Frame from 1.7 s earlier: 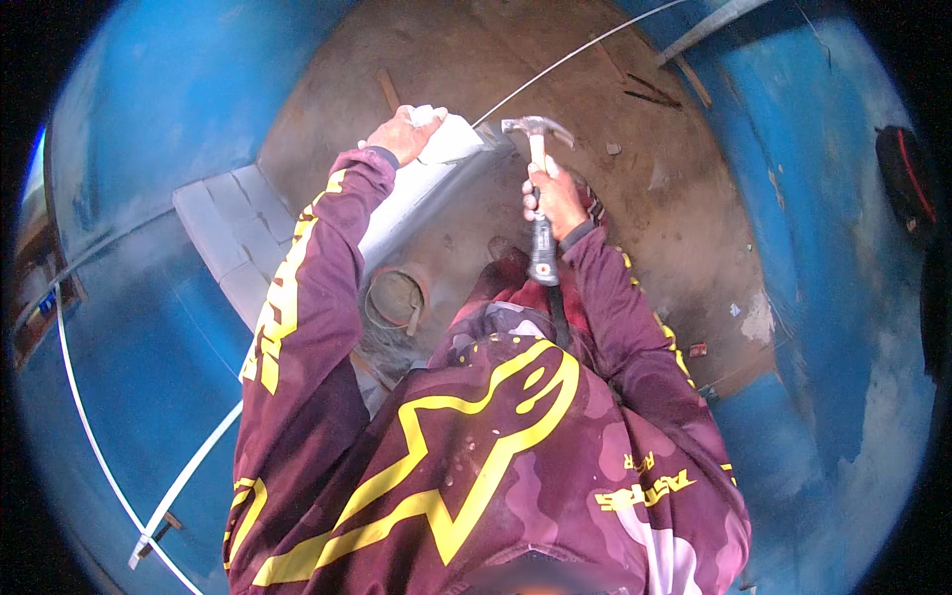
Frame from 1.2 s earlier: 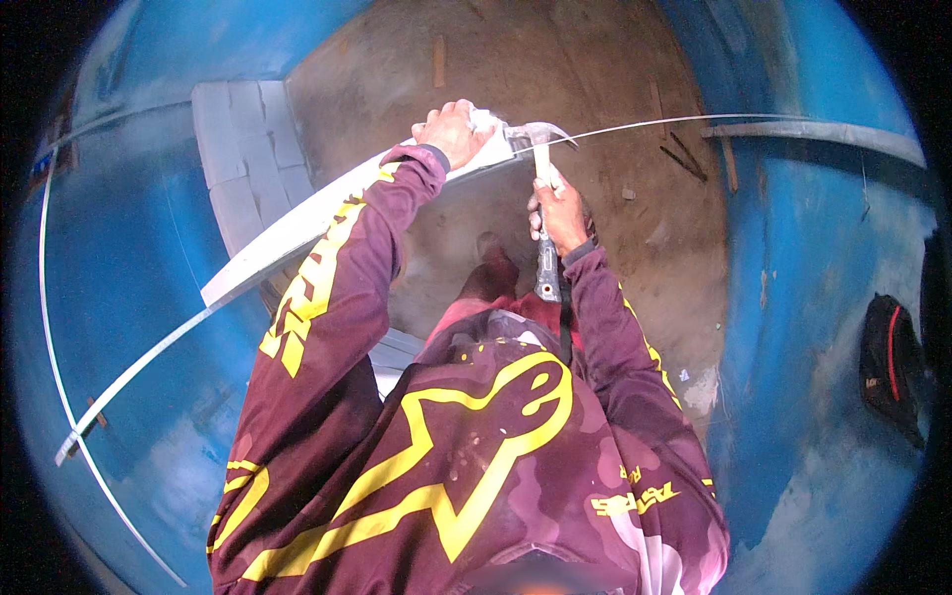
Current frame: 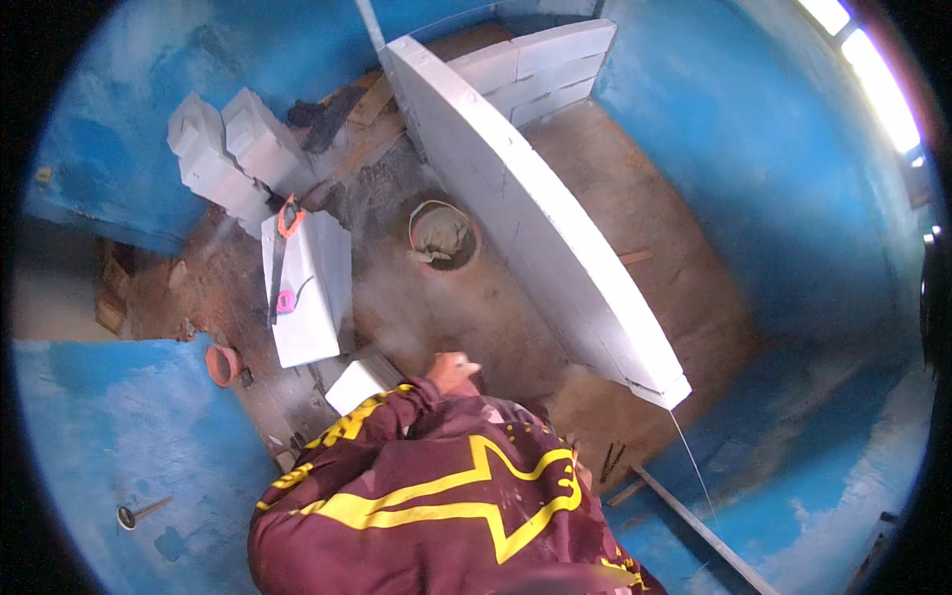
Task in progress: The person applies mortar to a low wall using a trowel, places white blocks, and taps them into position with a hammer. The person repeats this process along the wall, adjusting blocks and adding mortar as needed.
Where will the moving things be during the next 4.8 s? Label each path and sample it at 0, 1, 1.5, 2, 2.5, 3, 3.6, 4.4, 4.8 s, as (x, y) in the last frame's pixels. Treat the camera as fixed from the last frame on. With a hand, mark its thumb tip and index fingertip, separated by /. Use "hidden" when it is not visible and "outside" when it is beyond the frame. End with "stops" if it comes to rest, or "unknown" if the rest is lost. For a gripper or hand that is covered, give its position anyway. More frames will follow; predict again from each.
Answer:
claw hammer with orange and black handle: hidden (525, 345) (483, 370) (556, 466) (571, 497) (577, 514) (593, 527) (586, 504) (559, 476)
orange bucket of mortar: (442, 237) (442, 237) (442, 237) (442, 237) (442, 237) (442, 237) (637, 399) (636, 398) (604, 364)
mortar trowel with wooden handle: (422, 254) (422, 254) (422, 254) (422, 254) (422, 254) (422, 254) (422, 254) (623, 415) (585, 377)
left hand: (476, 367)/(463, 371) (487, 366)/(488, 367) (467, 351)/(484, 347) (541, 444)/(543, 446) (555, 480)/(556, 479) (547, 499)/(561, 495) (554, 519)/(572, 514) (547, 501)/(561, 501) (519, 470)/(526, 462)
right hand: (563, 464)/(569, 460) (533, 360)/(532, 350) (489, 385)/(483, 371) (597, 439)/(596, 428) (615, 447)/(613, 447) (617, 439)/(616, 439) (627, 408)/(631, 399) (638, 414)/(633, 402) (610, 386)/(607, 374)

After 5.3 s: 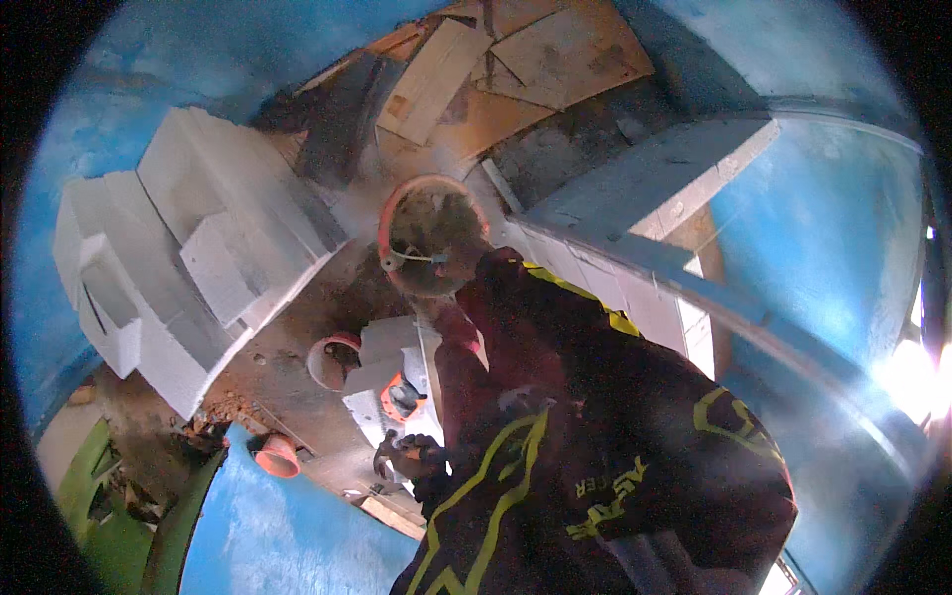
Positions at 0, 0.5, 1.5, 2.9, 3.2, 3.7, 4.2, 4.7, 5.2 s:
claw hammer with orange and black handle: (414, 457) (333, 337) (379, 23) outside outside (532, 25) (522, 20) (523, 30) (543, 32)
orange bucket of mortar: (433, 237) (499, 153) (618, 118) (601, 160) (597, 146) stops
mortar trowel with wooden handle: (476, 256) (469, 146) (609, 84) hidden hidden (584, 140) (578, 142) (580, 159) (571, 149)
left hand: (381, 445)/(400, 439) (333, 278)/(365, 281) outside/(393, 6) (576, 0)/outside (588, 14)/(562, 13) (563, 42)/(546, 43) (546, 35)/(546, 38) (547, 42)/(543, 43) (563, 41)/(564, 42)
right hand: (450, 276)/(443, 260) (478, 197)/(475, 187) (594, 144)/(598, 150) (585, 131)/(584, 141) (595, 114)/(593, 122) (563, 116)/(559, 126) (562, 120)/(557, 131) (551, 155)/(545, 167) (540, 150)/(545, 162)

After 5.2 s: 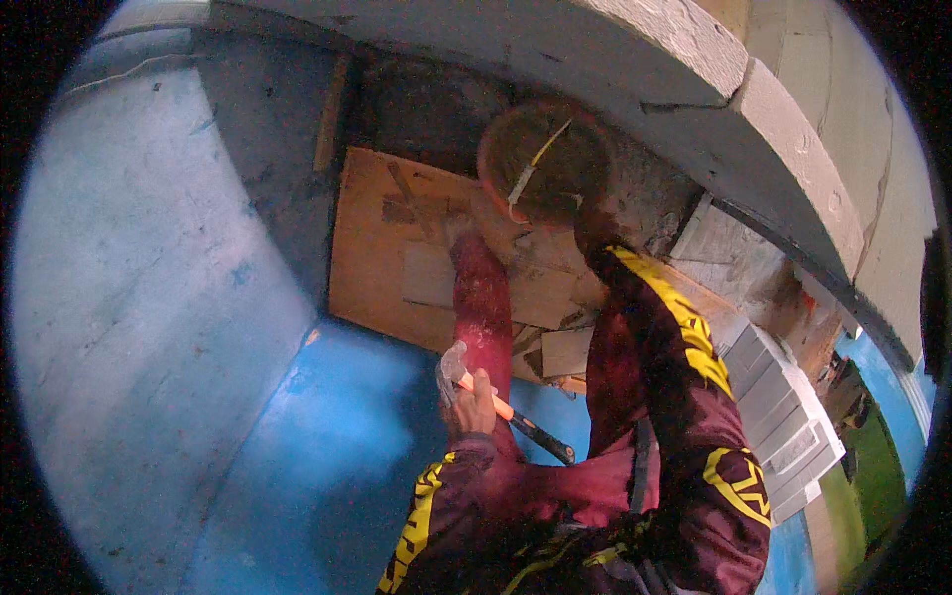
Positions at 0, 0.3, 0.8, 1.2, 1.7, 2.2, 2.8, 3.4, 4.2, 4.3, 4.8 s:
claw hammer with orange and black handle: (506, 412) (500, 417) (499, 419) (498, 416) (496, 417) (487, 419) (498, 427) (490, 426) stops
mortar trowel with wooden handle: (574, 201) (549, 206) (573, 228) (658, 244) outside (721, 132) (739, 293) (551, 213) (568, 226) (592, 238) (813, 236)
left hand: (480, 370)/(461, 350) (481, 374)/(459, 349) (475, 377)/(456, 354) (470, 371)/(458, 353) (478, 377)/(454, 362) (459, 374)/(443, 364) (476, 387)/(457, 371) (471, 385)/(450, 359) (469, 383)/(451, 362) (468, 382)/(450, 368) (467, 376)/(458, 372)
right hand: (576, 223)/(582, 205) (560, 235)/(561, 215) (605, 256)/(601, 239) (692, 323)/(684, 282) (738, 142)/(734, 64) (739, 235)/(762, 192) (721, 345)/(737, 327) (545, 234)/(553, 211) (598, 266)/(591, 249) (624, 297)/(611, 271) (814, 297)/(833, 271)

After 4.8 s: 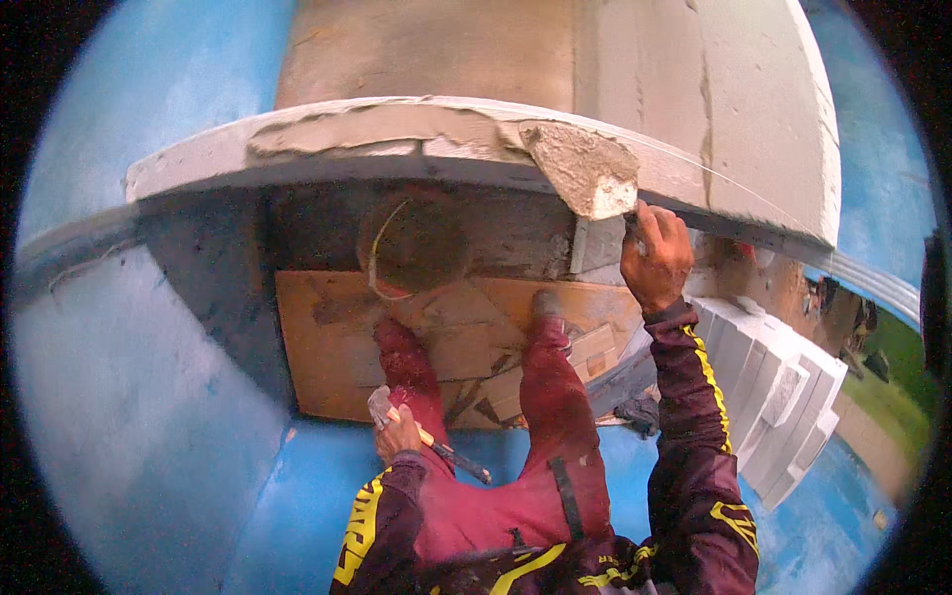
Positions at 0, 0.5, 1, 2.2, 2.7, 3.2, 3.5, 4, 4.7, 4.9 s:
mortar trowel with wooden handle: (602, 186) (656, 221) (569, 224) (623, 200) (697, 201) (597, 246) (494, 275) (464, 268) (487, 287) (478, 296)
left hand: (399, 403)/(398, 405) (399, 404)/(397, 410) (402, 411)/(394, 418) (401, 401)/(408, 412) (412, 401)/(417, 420) (414, 408)/(403, 408) (415, 406)/(398, 393) (413, 409)/(396, 393) (408, 410)/(393, 400) (401, 404)/(401, 403)
right hand: (638, 233)/(638, 202) (653, 257)/(663, 245) (521, 256)/(545, 250) (599, 258)/(614, 242) (674, 248)/(687, 244) (573, 320)/(571, 307) (487, 311)/(498, 306) (462, 283)/(469, 270) (510, 308)/(514, 288) (500, 321)/(504, 304)

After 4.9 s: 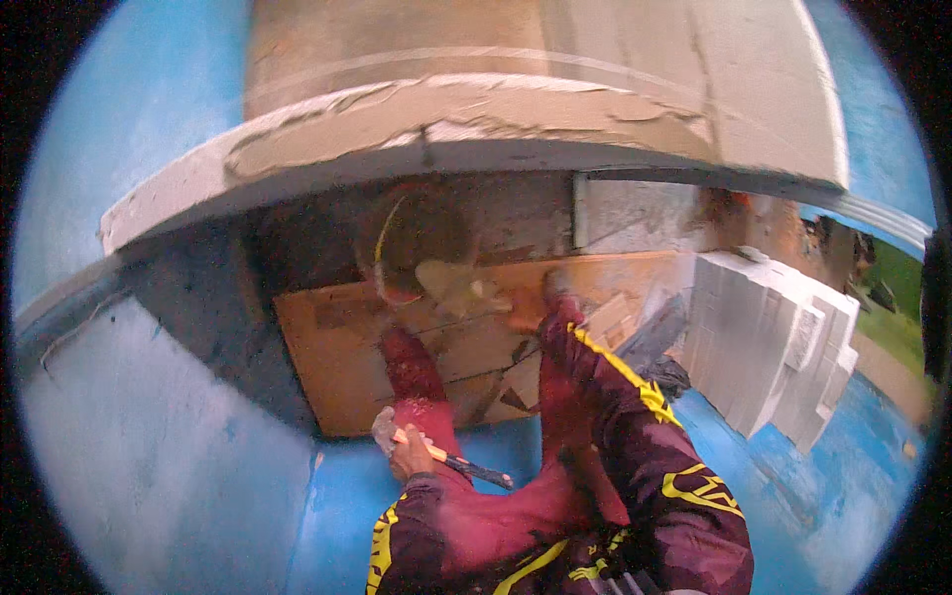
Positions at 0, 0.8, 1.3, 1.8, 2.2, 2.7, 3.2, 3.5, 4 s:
claw hammer with orange and black handle: (442, 455) (457, 438) (459, 439) (454, 436) (472, 440) (465, 426) (472, 421) (483, 417) (486, 413)
mortar trowel with wooden handle: (469, 292) (733, 201) (775, 219) (774, 264) (643, 293) (874, 182) hidden (865, 134) hidden
left hand: (406, 426)/(405, 424) (424, 408)/(422, 415) (432, 402)/(434, 414) (430, 399)/(432, 419) (440, 406)/(439, 426) (429, 394)/(430, 398) (431, 387)/(446, 392) (448, 388)/(431, 382) (450, 385)/(432, 371)
right hand: (497, 316)/(499, 296) (739, 239)/(733, 244) (776, 255)/(769, 257) (772, 306)/(761, 301) (673, 336)/(660, 329) (898, 246)/(900, 237) unknown

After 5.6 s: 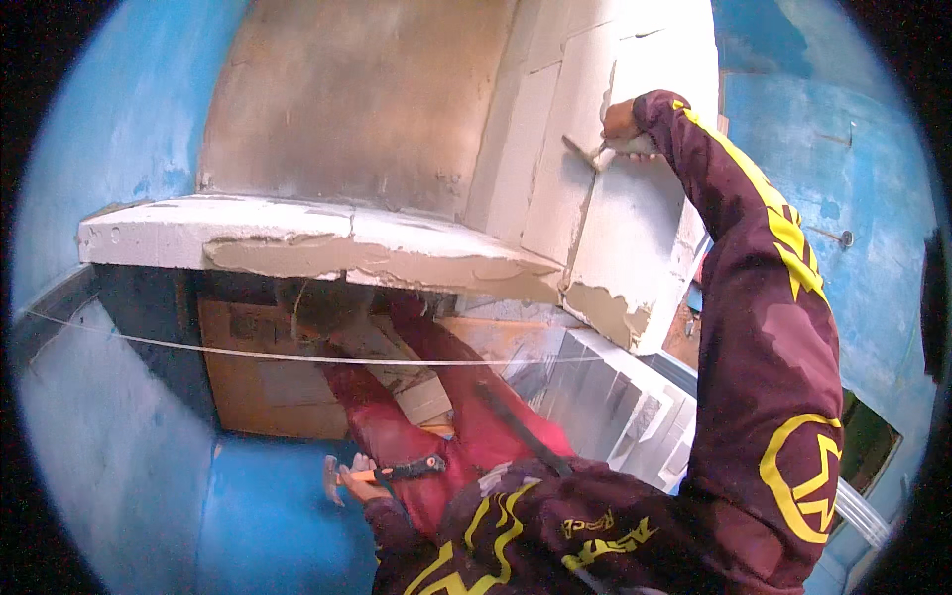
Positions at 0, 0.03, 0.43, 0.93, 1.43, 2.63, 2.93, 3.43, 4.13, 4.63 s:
claw hammer with orange and black handle: (382, 475) (383, 474) (382, 478) (368, 464) (367, 450) (383, 463) (463, 480) (629, 454) (630, 441) (688, 451)
mortar trowel with wooden handle: (598, 156) (599, 145) (630, 42) (722, 15) (447, 450) hidden hidden hidden hidden hidden
small white cut block: (646, 417) (646, 417) (646, 417) (646, 417) (646, 417) (646, 417) (646, 417) (646, 417) (648, 422) (708, 434)
left hand: (335, 466)/(351, 460) (335, 467)/(350, 460) (337, 467)/(348, 460) (327, 460)/(339, 449) (326, 431)/(338, 424) (366, 447)/(376, 449) (453, 461)/(451, 455) (569, 416)/(552, 396) (651, 406)/(651, 388) (719, 408)/(725, 395)
right hand: (608, 152)/(622, 160) (611, 140)/(625, 147) (639, 38)/(651, 40) (731, 42)/(745, 51) (511, 495)/(518, 465) (395, 480)/(392, 471) (462, 501)/(463, 487) (619, 465)/(626, 462) (624, 444)/(644, 436) (683, 451)/(697, 451)

